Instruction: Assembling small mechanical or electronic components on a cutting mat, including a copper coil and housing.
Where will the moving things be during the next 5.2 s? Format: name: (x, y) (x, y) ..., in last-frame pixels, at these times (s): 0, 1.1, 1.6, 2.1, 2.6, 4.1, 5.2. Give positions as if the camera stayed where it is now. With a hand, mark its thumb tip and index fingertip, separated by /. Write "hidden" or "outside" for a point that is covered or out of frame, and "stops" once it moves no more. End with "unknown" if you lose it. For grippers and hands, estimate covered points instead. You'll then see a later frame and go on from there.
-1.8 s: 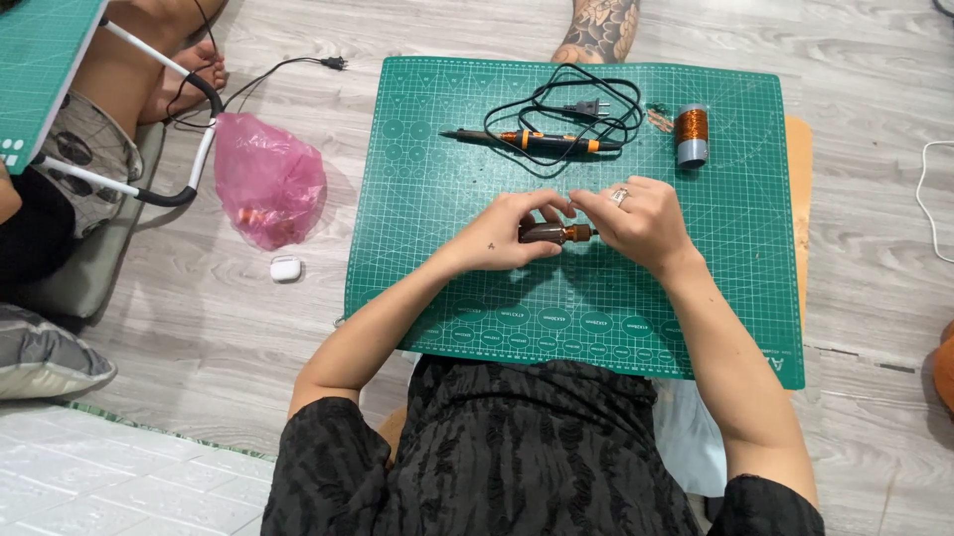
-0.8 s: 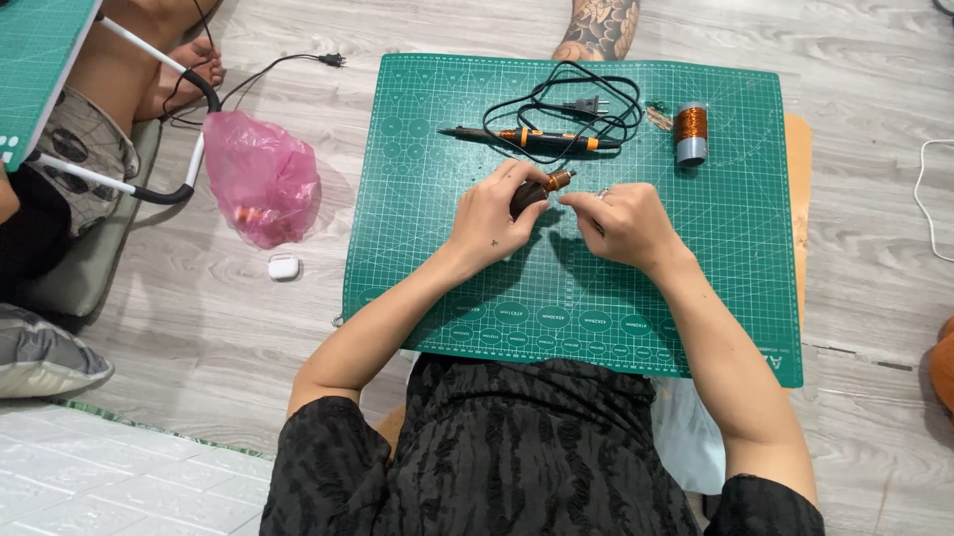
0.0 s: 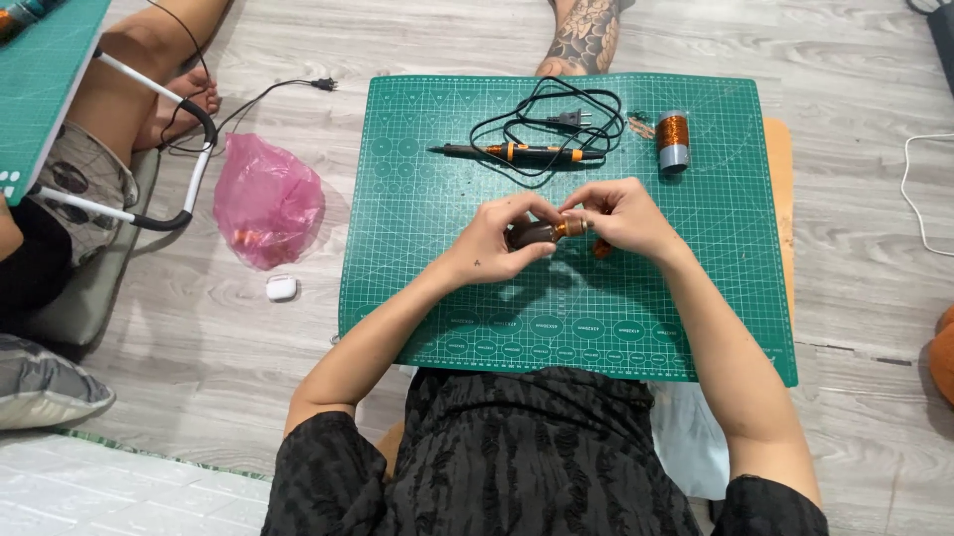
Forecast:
metal motor rotor with copper winding: (547, 231) (539, 234) (536, 208) (533, 205) (525, 194) (534, 208) (503, 175)
left hand: (554, 244)/(560, 219) (536, 250)/(543, 214) (535, 226)/(542, 204) (534, 221)/(539, 200) (528, 206)/(528, 187) (540, 217)/(541, 196) (513, 182)/(506, 162)
right hand: (570, 215)/(564, 206) (562, 220)/(564, 219) (556, 214)/(554, 212) (557, 208)/(554, 208) (563, 203)/(549, 207) (573, 207)/(551, 209) (559, 215)/(540, 236)

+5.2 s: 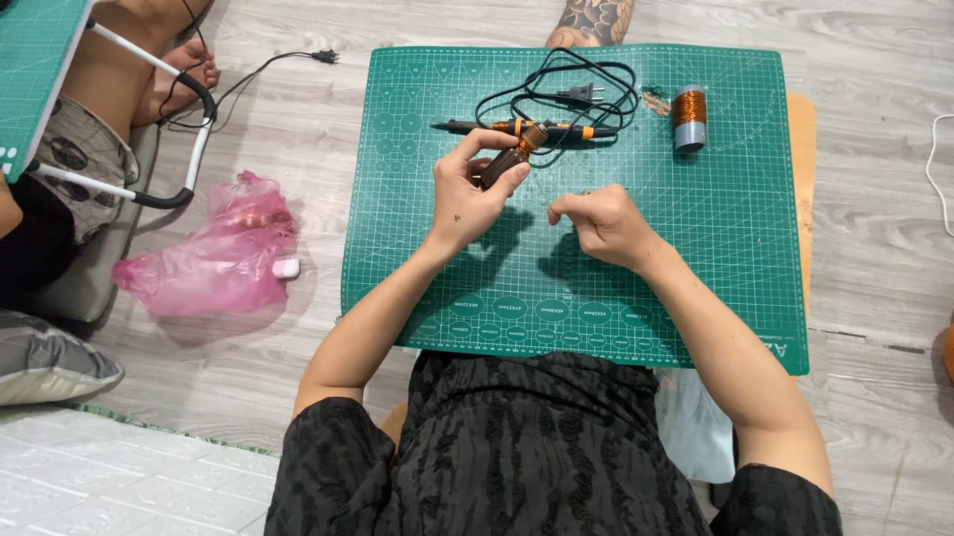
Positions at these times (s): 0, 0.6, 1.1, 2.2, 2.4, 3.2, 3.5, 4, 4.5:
metal motor rotor with copper winding: (511, 155) (528, 169) (552, 228) (554, 228) (548, 213) (547, 193) (555, 217) (557, 237) (544, 209)
left hand: (522, 163)/(515, 142) (533, 183)/(530, 154) (553, 240)/(561, 219) (551, 243)/(571, 213) (551, 228)/(559, 204) (547, 203)/(555, 178) (553, 229)/(562, 195) (554, 249)/(563, 218) (547, 218)/(553, 201)
right hand: (569, 197)/(549, 220) (582, 193)/(548, 201) (595, 174)/(559, 174) (588, 176)/(576, 175) (590, 176)/(580, 178) (596, 188)/(589, 204) (576, 190)/(557, 182) (573, 193)/(578, 197) (572, 189)/(578, 194)

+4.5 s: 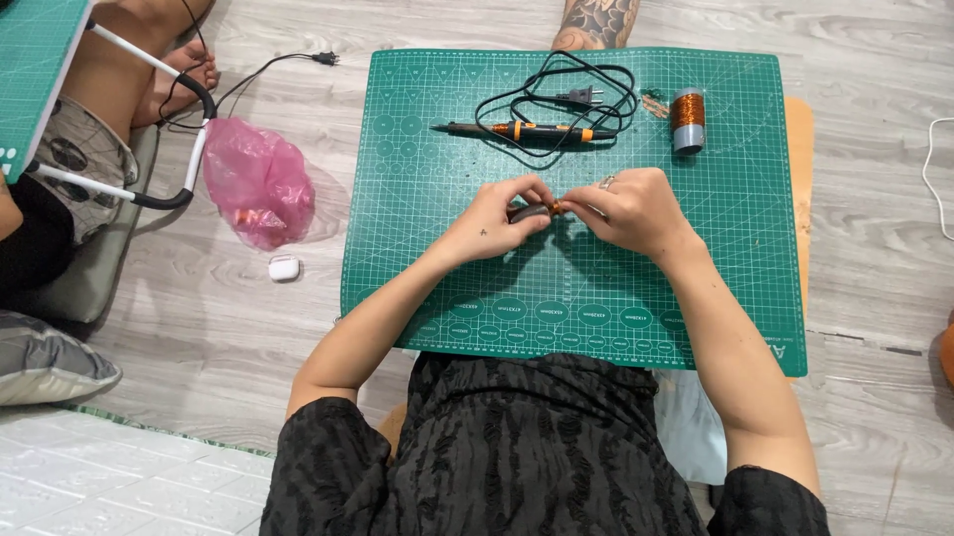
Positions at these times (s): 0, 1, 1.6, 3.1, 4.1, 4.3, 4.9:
metal motor rotor with copper winding: (543, 211) (562, 231) (563, 239) (534, 183) (555, 219) (555, 231) (554, 242)
left hand: (545, 220)/(552, 203) (556, 242)/(558, 184) (560, 249)/(572, 221) (537, 191)/(542, 176) (556, 230)/(557, 183) (553, 244)/(561, 188) (550, 256)/(563, 213)
right hand: (570, 191)/(576, 196) (574, 208)/(569, 205) (578, 202)/(577, 199) (581, 195)/(559, 201) (581, 204)/(569, 200) (572, 212)/(565, 210) (562, 212)/(578, 207)

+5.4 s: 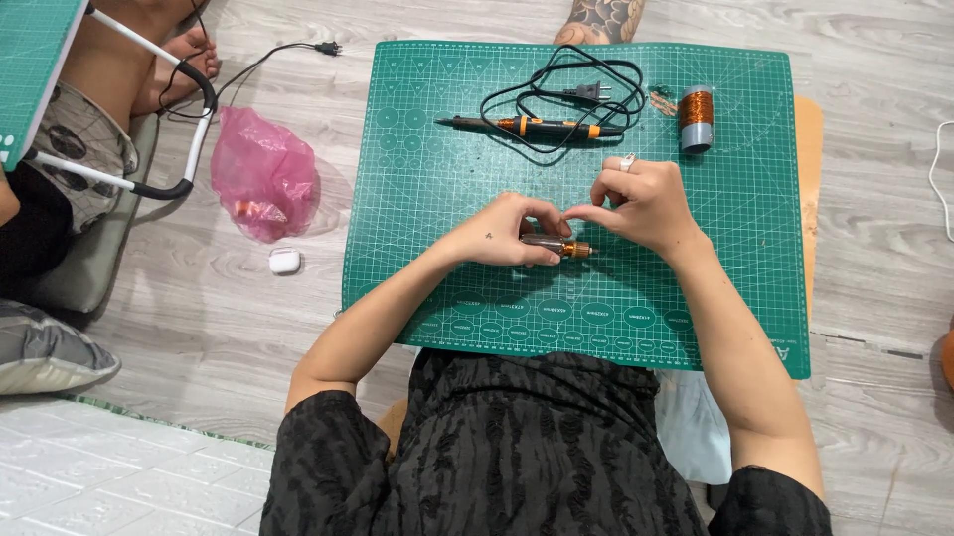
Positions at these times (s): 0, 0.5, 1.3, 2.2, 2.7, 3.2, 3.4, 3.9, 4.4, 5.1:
metal motor rotor with copper winding: (556, 246) (555, 234) (557, 241) (547, 221) (554, 232) (552, 229) (545, 211) (526, 177) (521, 161) (558, 231)
left hand: (555, 258)/(564, 235) (557, 250)/(565, 228) (555, 256)/(564, 229) (548, 234)/(555, 210) (556, 246)/(565, 220) (555, 243)/(563, 216) (546, 222)/(552, 198) (531, 187)/(536, 167) (525, 167)/(527, 148) (552, 241)/(567, 199)
right hand: (565, 207)/(603, 206) (579, 182)/(584, 185) (595, 170)/(594, 170) (596, 171)/(598, 168) (597, 169)/(600, 164) (597, 166)/(596, 161) (606, 164)/(607, 157) (594, 179)/(597, 175) (574, 215)/(567, 215) (579, 194)/(574, 191)

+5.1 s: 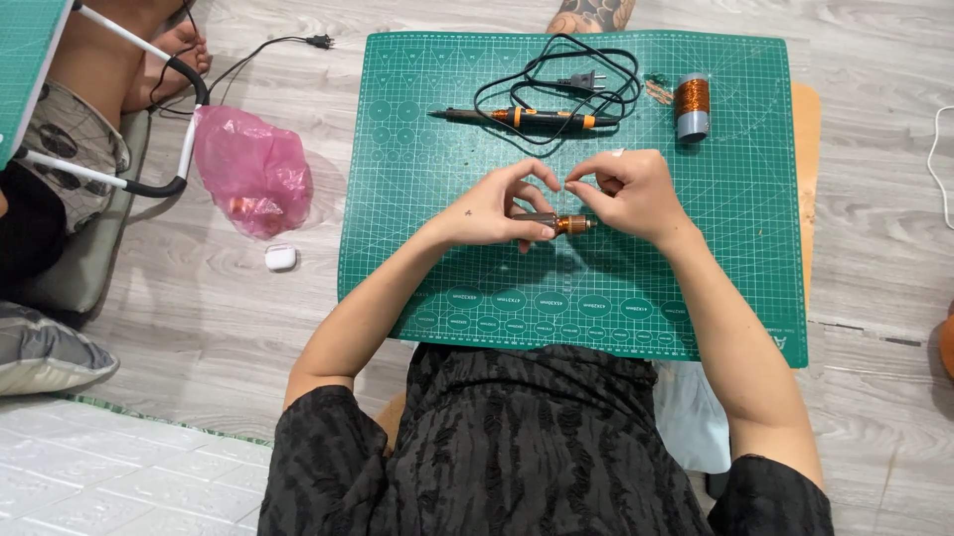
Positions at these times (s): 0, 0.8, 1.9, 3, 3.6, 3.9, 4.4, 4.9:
metal motor rotor with copper winding: (553, 223) (532, 181) (538, 180) (555, 238) (554, 243) (545, 212) (533, 166) (559, 210)
left hand: (548, 234)/(562, 191) (536, 191)/(540, 173) (540, 188)/(538, 149) (550, 247)/(559, 202) (553, 254)/(562, 231) (549, 223)/(556, 202) (534, 171)/(551, 169) (560, 219)/(560, 187)
right hand: (574, 185)/(569, 182) (567, 182)/(568, 191) (578, 186)/(573, 199) (564, 214)/(581, 204) (560, 216)/(586, 204) (564, 196)/(584, 192) (579, 181)/(563, 187) (584, 190)/(577, 184)

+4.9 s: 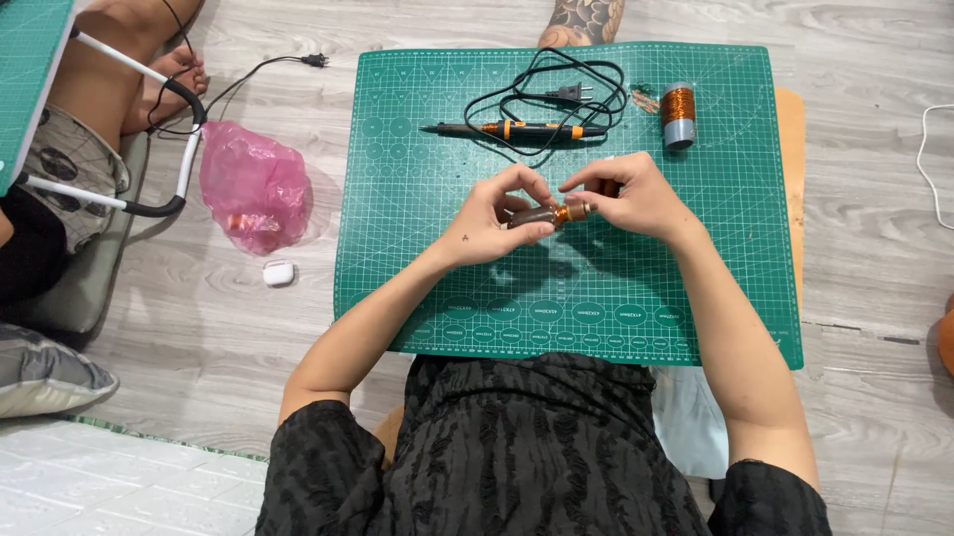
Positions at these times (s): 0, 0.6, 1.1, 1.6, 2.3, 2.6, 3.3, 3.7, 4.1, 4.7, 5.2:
metal motor rotor with copper winding: (549, 216) (546, 226) (543, 218) (533, 206) (528, 186) (532, 186) (529, 180) stops
small copper wire coil: (610, 188) hidden hidden hidden hidden hidden (562, 198) (558, 191) (553, 195) (557, 200) (560, 199)
left hand: (550, 225)/(549, 193) (550, 242)/(552, 203) (548, 231)/(553, 205) (544, 214)/(549, 204) (530, 185)/(535, 178) (537, 189)/(539, 174) (533, 181)/(540, 176) (536, 183)/(533, 172) (538, 188)/(532, 167) (541, 194)/(538, 164) (543, 190)/(540, 163)
right hand: (573, 196)/(566, 191) (552, 195)/(569, 199) (554, 194)/(571, 196) (552, 193)/(567, 196) (557, 190)/(560, 196) (561, 191)/(557, 205) (548, 204)/(541, 195) (547, 204)/(544, 183) (547, 210)/(546, 185) (559, 216)/(551, 190) (560, 217)/(557, 189)

